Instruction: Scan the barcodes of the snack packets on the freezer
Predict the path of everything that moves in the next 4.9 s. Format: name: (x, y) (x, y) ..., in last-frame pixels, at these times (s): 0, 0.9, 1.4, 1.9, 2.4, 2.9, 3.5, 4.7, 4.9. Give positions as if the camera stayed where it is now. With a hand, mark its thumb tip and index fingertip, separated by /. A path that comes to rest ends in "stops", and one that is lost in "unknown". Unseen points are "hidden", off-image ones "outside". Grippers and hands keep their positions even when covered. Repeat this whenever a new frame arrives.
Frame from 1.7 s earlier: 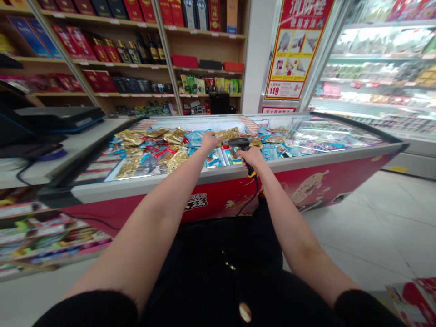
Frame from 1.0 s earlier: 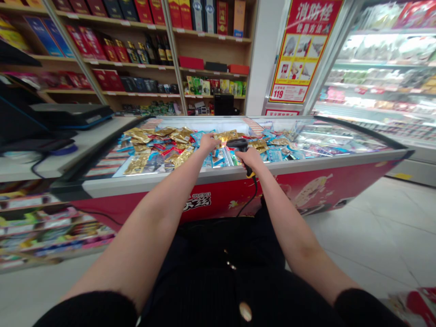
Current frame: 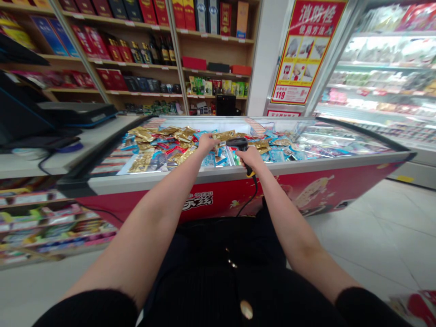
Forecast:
black handheld barcode scanner: (239, 144) (240, 145) (248, 144) (268, 146) (274, 149) (262, 147) (246, 145) stops
gold snack packet: (224, 136) (216, 155) stops
gold snack packet: hidden hidden hidden (251, 151) (257, 146) (250, 139) (236, 136) stops
left hand: (219, 142)/(217, 140) (215, 153)/(214, 148) (220, 151)/(216, 141) unknown
right hand: (236, 153)/(239, 158) (237, 154)/(239, 157) (244, 153)/(247, 157) (262, 153)/(265, 156) (268, 156)/(271, 159) unknown

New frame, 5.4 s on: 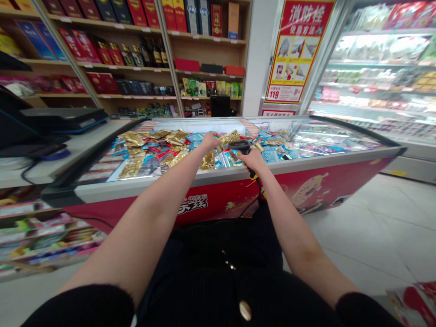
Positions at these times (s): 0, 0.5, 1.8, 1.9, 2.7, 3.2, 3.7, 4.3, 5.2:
black handheld barcode scanner: (241, 147) (232, 145) (250, 145) (253, 145) (265, 147) (259, 144) (252, 143) (248, 142) (233, 143)
gold snack packet: (229, 139) (201, 144) (185, 158) stops
gold snack packet: hidden hidden (241, 155) (241, 155) (248, 148) (238, 141) (231, 141) (227, 142) (188, 145)
left hand: (222, 145)/(221, 140) (203, 133)/(195, 133) (222, 144)/(221, 142) (227, 145)/(226, 145) (244, 153)/(240, 146) (232, 145)/(230, 140) (226, 145)/(225, 140) (222, 146)/(220, 140) (195, 140)/(187, 135)
right hand: (238, 156)/(242, 158) (229, 155)/(232, 157) (246, 154)/(249, 156) (249, 155)/(252, 156) (259, 155)/(262, 157) (254, 154)/(257, 156) (247, 153)/(250, 156) (243, 152)/(247, 155) (230, 153)/(233, 155)

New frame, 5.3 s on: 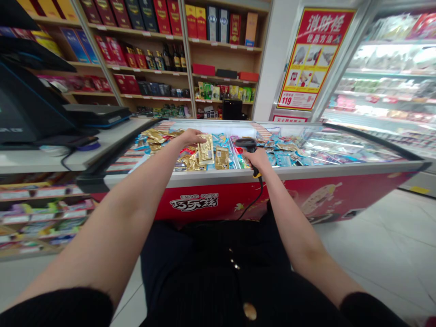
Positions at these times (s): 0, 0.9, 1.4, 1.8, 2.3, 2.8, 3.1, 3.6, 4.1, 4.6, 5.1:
black handheld barcode scanner: (248, 144) (256, 147) (274, 151) (275, 153) (267, 151) (259, 148) (258, 148) (255, 147) (254, 147) (252, 147) (249, 147)
blue snack packet: hidden hidden (247, 160) (248, 160) (242, 147) (237, 145) (236, 144) (232, 143) (232, 142) (229, 142) (220, 140)
left hand: (211, 145)/(204, 140) (214, 147)/(212, 138) (247, 157)/(244, 153) (249, 164)/(247, 155) (246, 150)/(240, 144) (240, 149)/(234, 143) (238, 148)/(232, 142) (236, 149)/(229, 143) (233, 148)/(229, 142) (231, 148)/(227, 142) (227, 145)/(219, 139)
right hand: (243, 154)/(247, 157) (251, 157)/(255, 158) (268, 160)/(272, 162) (269, 162)/(273, 164) (261, 158)/(265, 160) (254, 156)/(258, 161) (253, 156)/(257, 161) (250, 155)/(254, 160) (250, 155)/(254, 160) (247, 155)/(251, 161) (244, 155)/(248, 161)

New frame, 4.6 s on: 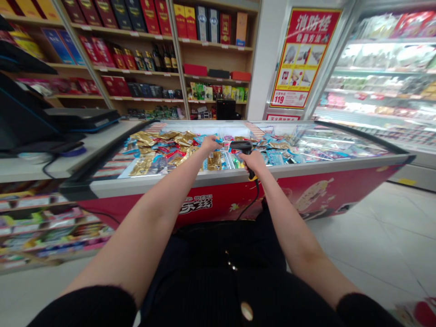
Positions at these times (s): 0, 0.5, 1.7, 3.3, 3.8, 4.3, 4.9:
black handheld barcode scanner: (243, 147) (240, 147) (227, 148) (273, 154) (258, 152) (248, 150) (247, 151)
blue snack packet: (221, 143) (212, 141) (166, 163) stops
blue snack packet: hidden hidden hidden (253, 153) (236, 148) (227, 142) (225, 143)
left hand: (223, 149)/(219, 143) (218, 146)/(210, 140) (180, 157)/(174, 153) (255, 159)/(248, 152) (240, 148)/(233, 145) (230, 144)/(220, 142) (231, 143)/(221, 142)
right hand: (239, 155)/(243, 161) (236, 155)/(240, 162) (224, 157)/(228, 160) (267, 160)/(270, 163) (253, 160)/(257, 162) (246, 159)/(249, 164) (244, 160)/(247, 165)

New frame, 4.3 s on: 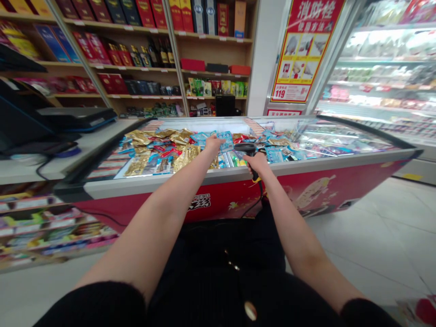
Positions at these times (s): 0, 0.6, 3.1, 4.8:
black handheld barcode scanner: (246, 148) (244, 149) (232, 149) (257, 150)
blue snack packet: (224, 140) (223, 140) (194, 141) hidden
left hand: (228, 141)/(217, 139) (229, 141)/(218, 140) (192, 146)/(188, 139) (238, 158)/(238, 152)
right hand: (244, 157)/(247, 162) (242, 158)/(245, 163) (230, 159)/(233, 164) (252, 157)/(256, 160)

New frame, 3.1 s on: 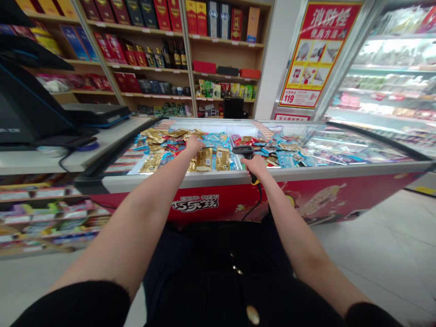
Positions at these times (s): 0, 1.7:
black handheld barcode scanner: (245, 152) (269, 153)
left hand: (203, 146)/(200, 139) (248, 161)/(248, 154)
right hand: (242, 161)/(245, 166) (263, 161)/(267, 163)

